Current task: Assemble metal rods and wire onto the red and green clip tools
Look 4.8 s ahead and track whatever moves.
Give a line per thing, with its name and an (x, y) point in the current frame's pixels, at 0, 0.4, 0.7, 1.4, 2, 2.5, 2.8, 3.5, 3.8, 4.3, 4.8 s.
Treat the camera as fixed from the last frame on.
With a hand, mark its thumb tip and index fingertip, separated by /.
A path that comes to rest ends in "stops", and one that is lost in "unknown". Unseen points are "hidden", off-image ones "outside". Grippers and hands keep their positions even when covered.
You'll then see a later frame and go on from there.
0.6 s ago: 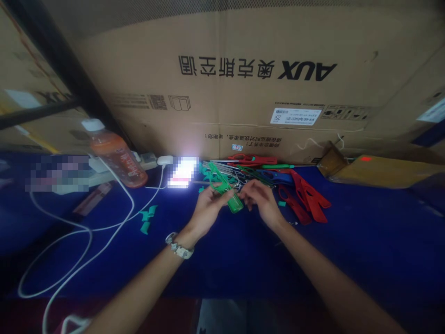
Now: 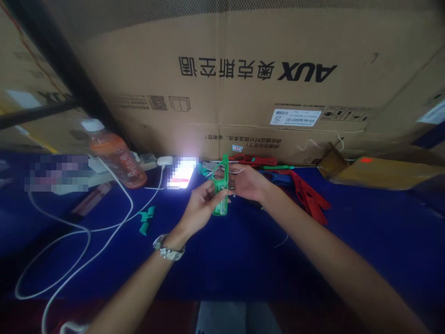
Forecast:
green plastic tool casing: (222, 193) (220, 191) (222, 192) (222, 193) (222, 193) (223, 194) (223, 191) (224, 203) (224, 202) (223, 201) (221, 198)
metal rod with attached wire: hidden (248, 153) (246, 140) (251, 145) (254, 148) (256, 145) (258, 146) (256, 149) (256, 149) (255, 151) (257, 153)
right hand: (226, 167)/(223, 169) (240, 156)/(243, 157) (233, 156)/(238, 155) (232, 158)/(246, 161) (235, 159)/(247, 160) (234, 161)/(247, 159) (236, 162)/(249, 160) (234, 165)/(245, 161) (234, 165)/(245, 160) (235, 163)/(243, 161) (240, 171)/(239, 161)

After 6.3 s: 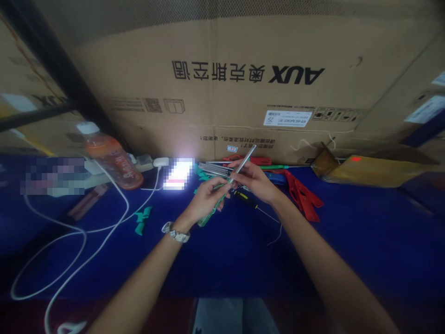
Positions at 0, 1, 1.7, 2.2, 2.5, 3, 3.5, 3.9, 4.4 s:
green plastic tool casing: (214, 204) (230, 199) (224, 189) stops
metal rod with attached wire: (244, 161) (201, 155) (191, 168) (181, 164) (177, 163) stops
left hand: (234, 186)/(230, 189) (219, 174)/(218, 177) (212, 173)/(209, 175) (209, 172)/(206, 173) stops
right hand: (230, 176)/(230, 168) (218, 193)/(223, 184) (227, 186)/(227, 188) (231, 185)/(233, 187) (231, 187)/(232, 189) (235, 187)/(235, 187) (232, 187)/(229, 189) (232, 184)/(234, 189) (234, 183)/(234, 183)

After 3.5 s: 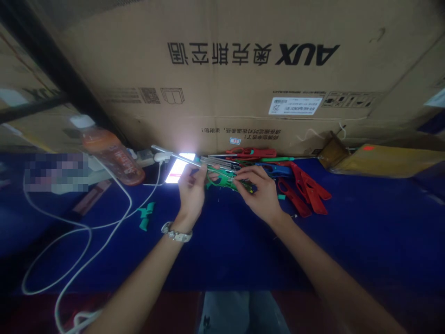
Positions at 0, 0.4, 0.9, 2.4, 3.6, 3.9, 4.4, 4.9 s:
green plastic tool casing: (227, 181) (227, 182) (228, 183) (225, 181) (227, 194) (225, 198) (226, 195) (228, 192)
metal rod with attached wire: (177, 157) (177, 156) (177, 156) (175, 155) (192, 153) (195, 154) (191, 156) (190, 158)
left hand: (210, 164)/(205, 168) (209, 164)/(206, 167) (209, 163)/(207, 168) (208, 164)/(204, 168) (216, 168)/(209, 172) (218, 170)/(209, 175) (216, 168)/(208, 174) (214, 167)/(207, 173)
right hand: (237, 181)/(234, 183) (236, 178)/(239, 183) (238, 177)/(238, 177) (236, 182)/(237, 186) (270, 189)/(263, 187) (236, 186)/(237, 183) (239, 185)/(240, 185) (240, 179)/(238, 179)

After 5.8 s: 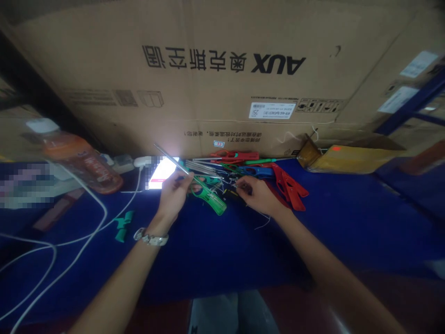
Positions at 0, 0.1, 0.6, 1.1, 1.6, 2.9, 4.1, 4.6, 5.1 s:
green plastic tool casing: (210, 197) (210, 196) (214, 199) (215, 199) (220, 203) (218, 202) (216, 202) (215, 201) (207, 194)
metal rod with attached wire: (172, 161) (171, 160) (175, 161) (176, 160) (184, 163) (181, 161) (178, 160) (178, 160) (164, 157)
left hand: (198, 172)/(190, 178) (198, 172)/(190, 177) (203, 174)/(195, 178) (202, 174)/(194, 178) (209, 177)/(201, 181) (206, 175)/(199, 180) (204, 174)/(196, 179) (203, 174)/(196, 178) (192, 168)/(185, 175)
right hand: (238, 189)/(235, 187) (245, 185)/(240, 184) (229, 178)/(228, 178) (245, 173)/(241, 175) (243, 185)/(241, 186) (246, 187)/(248, 188) (237, 180)/(236, 176) (237, 173)/(238, 174) (222, 170)/(221, 171)

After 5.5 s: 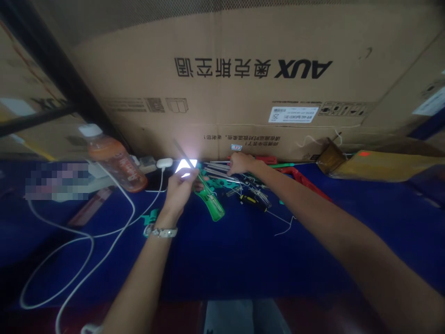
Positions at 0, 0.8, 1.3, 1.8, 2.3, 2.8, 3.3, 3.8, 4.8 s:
green plastic tool casing: (211, 201) (209, 201) (215, 205) (217, 207) (236, 210) (258, 208) (250, 202) (246, 200) (250, 195)
metal rod with attached wire: (185, 156) (186, 155) (197, 157) (200, 157) (213, 162) (237, 163) (220, 160) (215, 159) (206, 163)
bunch of metal rods with wires: (222, 170) (233, 126) (237, 113) (220, 162) (223, 167) stops
thin white wire: (289, 228) (289, 228) (289, 228) (289, 228) (289, 228) (289, 228) (289, 228) (289, 228) (279, 191)
left hand: (203, 168)/(197, 174) (202, 168)/(198, 172) (213, 172)/(206, 178) (216, 174)/(210, 180) (232, 179)/(224, 183) (254, 173)/(243, 179) (242, 173)/(232, 180) (236, 173)/(228, 178) (233, 172)/(224, 177)
right hand: (228, 175)/(230, 169) (237, 143)/(240, 144) (236, 133)/(237, 135) (226, 168)/(228, 164) (267, 180)/(265, 181) (278, 188)/(273, 180) (281, 193)/(282, 194) (275, 173)/(277, 177) (292, 198)/(286, 195)

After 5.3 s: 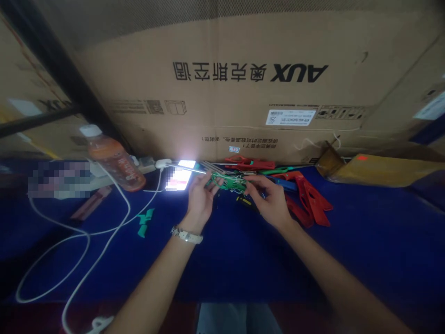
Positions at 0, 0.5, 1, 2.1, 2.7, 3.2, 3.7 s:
green plastic tool casing: (232, 184) (234, 184) (234, 185) (234, 184) (234, 188) (233, 207) (235, 208)
metal rod with attached wire: (191, 169) (197, 169) (194, 168) (203, 169) (203, 169) (213, 165) (212, 167)
thin white wire: (241, 184) (242, 185) (241, 186) hidden hidden (239, 191) (237, 192)
left hand: (212, 171)/(208, 177) (220, 173)/(213, 180) (218, 172)/(212, 179) (224, 172)/(218, 180) (221, 171)/(216, 178) (223, 174)/(225, 177) (225, 173)/(225, 177)
right hand: (247, 184)/(243, 179) (250, 184)/(245, 180) (250, 186)/(244, 182) (243, 184)/(243, 182) (245, 184)/(248, 190) stops

